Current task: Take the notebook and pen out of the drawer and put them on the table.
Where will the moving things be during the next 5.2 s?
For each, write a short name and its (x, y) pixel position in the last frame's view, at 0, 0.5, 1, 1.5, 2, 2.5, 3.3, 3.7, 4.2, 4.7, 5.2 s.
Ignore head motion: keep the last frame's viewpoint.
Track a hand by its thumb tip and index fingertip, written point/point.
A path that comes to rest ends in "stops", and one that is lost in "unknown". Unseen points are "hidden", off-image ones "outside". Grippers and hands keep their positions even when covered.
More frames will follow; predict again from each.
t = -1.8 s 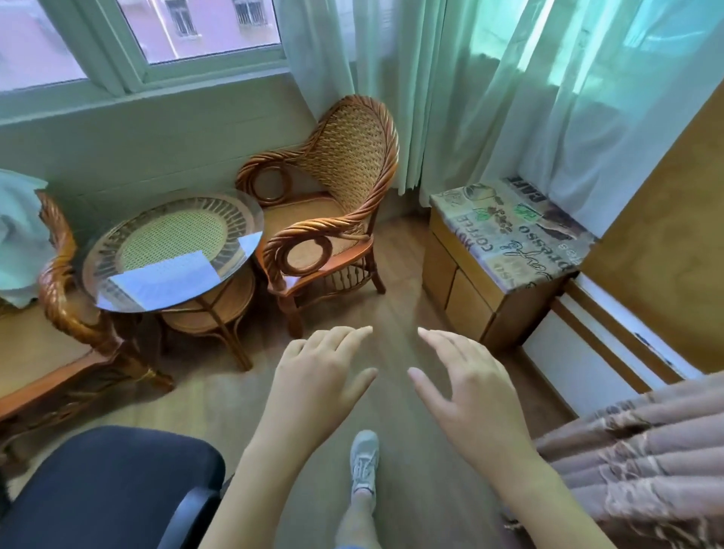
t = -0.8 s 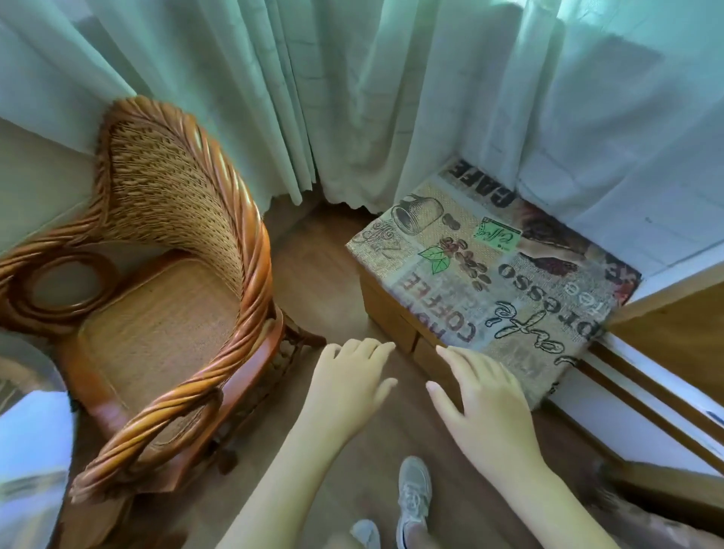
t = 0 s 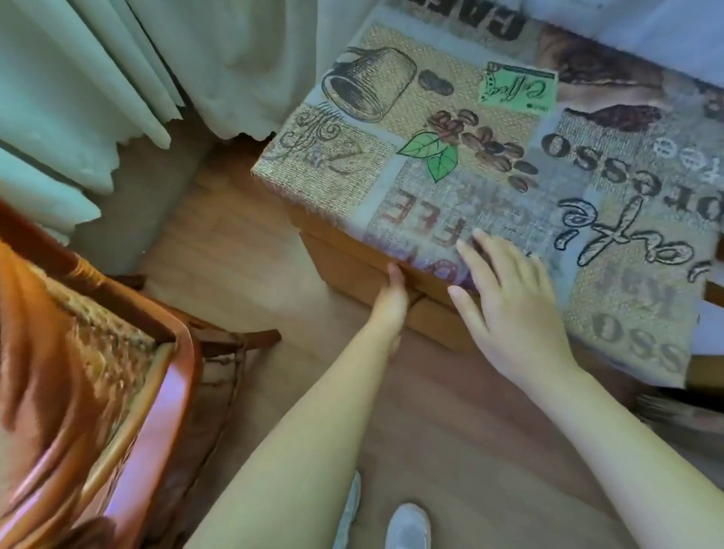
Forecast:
wooden drawer: (421, 285) (424, 284) (420, 307) (421, 314) (417, 365) (405, 382) (401, 389) stops
brown notebook: hidden hidden hidden hidden (419, 319) (419, 319) (415, 314) (412, 321) (407, 330) (372, 385) (416, 338)
white pen: hidden hidden hidden hidden hidden (451, 346) (453, 324) (458, 337) (459, 344) (439, 390) (497, 352)
left hand: (393, 258)/(411, 274) (379, 255)/(415, 260) (365, 277)/(333, 264) (399, 308)/(394, 288) (389, 324)/(359, 350) (371, 358)/(344, 382) (397, 331)/(383, 265) (390, 300)/(375, 281) (376, 305)/(370, 284) (329, 366)/(334, 335) (359, 323)/(363, 286)
right hand: (456, 286)/(467, 245) (448, 298)/(467, 245) (443, 302)/(468, 249) (444, 310)/(471, 258) (454, 336)/(479, 283) (457, 342)/(478, 289) (432, 335)/(467, 308) (439, 327)/(459, 312) (438, 349)/(458, 324) (415, 415)/(435, 366) (478, 379)/(504, 329)

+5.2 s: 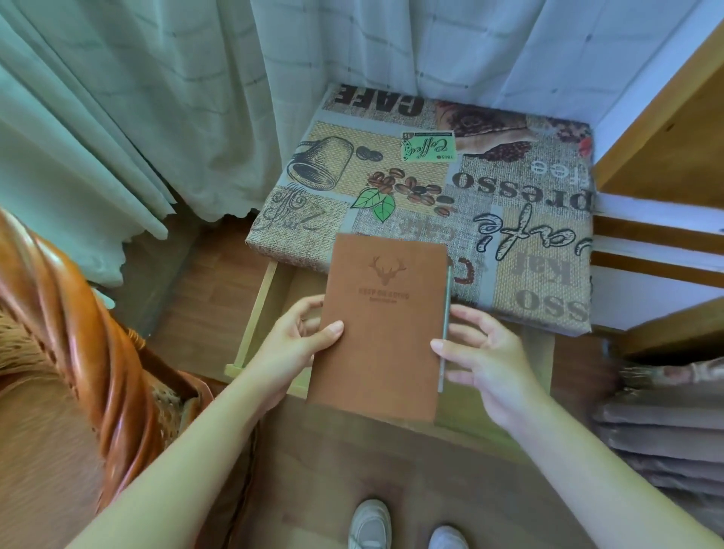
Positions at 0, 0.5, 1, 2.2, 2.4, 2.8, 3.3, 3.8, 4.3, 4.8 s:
wooden drawer: (452, 391) (452, 391) (452, 391) (395, 353) (396, 328) (403, 312) (407, 301) (420, 309) (420, 309) hidden
brown notebook: (381, 325) (427, 225) (432, 222) (432, 222) (432, 222) (432, 222) (432, 222) (432, 222) (432, 224) (428, 219)
white pen: (446, 327) (478, 232) (479, 236) (479, 236) (479, 236) (479, 236) (479, 236) (479, 236) (484, 230) (477, 233)
left hand: (342, 326)/(340, 301) (402, 221)/(382, 196) (417, 232)/(403, 198) (387, 380)/(377, 307) (395, 344)/(385, 271) (386, 322)/(392, 250) (392, 276)/(392, 249) (423, 276)/(399, 234) (402, 208)/(386, 195) (395, 218)/(396, 194)
right hand: (433, 346)/(445, 309) (468, 243)/(480, 217) (455, 250)/(475, 224) (391, 311)/(408, 267) (393, 338)/(411, 272) (436, 312)/(411, 270) (433, 283)/(406, 265) (475, 264)/(484, 238) (465, 223)/(486, 218) (462, 215)/(478, 215)

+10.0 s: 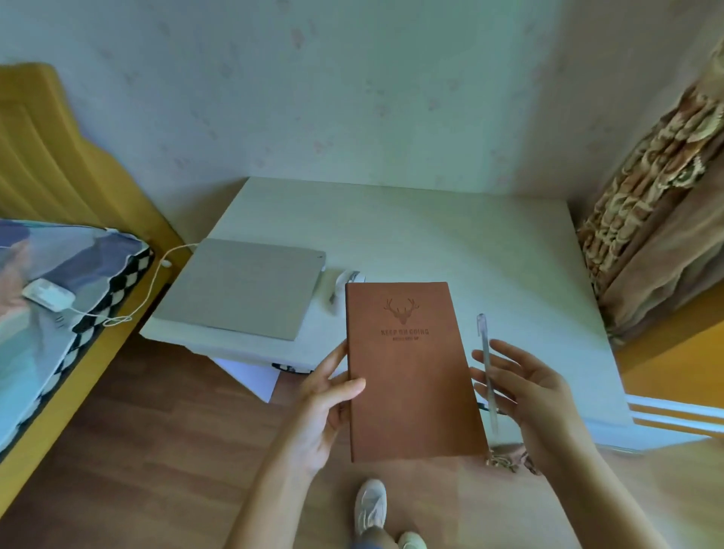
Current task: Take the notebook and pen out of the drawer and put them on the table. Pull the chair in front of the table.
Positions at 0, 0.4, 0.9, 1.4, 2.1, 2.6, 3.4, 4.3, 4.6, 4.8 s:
brown notebook: (409, 367) (435, 293) (447, 300) stops
white pen: (488, 374) (486, 311) (490, 307) (503, 301) (504, 311) stops
left hand: (369, 390)/(370, 343) (407, 296)/(406, 274) (422, 300)/(417, 282) (441, 310)/(433, 294) (446, 305)/(439, 280) (472, 283)/(470, 267) (535, 447)/(546, 435) outside outside outside
right hand: (491, 370)/(490, 343) (484, 307)/(488, 292) (487, 311)/(494, 299) (503, 311)/(495, 304) (502, 310)/(504, 292) (518, 299)/(522, 283) outside/(633, 536) outside outside outside

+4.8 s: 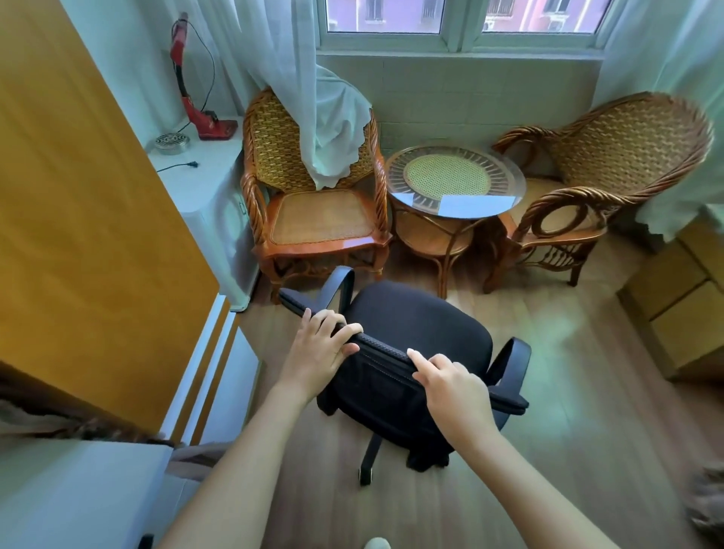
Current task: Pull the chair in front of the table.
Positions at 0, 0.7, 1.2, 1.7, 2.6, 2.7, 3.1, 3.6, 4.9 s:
black office chair: (405, 364) (449, 548) outside outside hidden hidden hidden hidden hidden
left hand: (355, 342)/(355, 330) (354, 497)/(352, 470) outside outside unknown
right hand: (419, 381)/(414, 358) (449, 524)/(434, 496) outside outside outside outside unknown

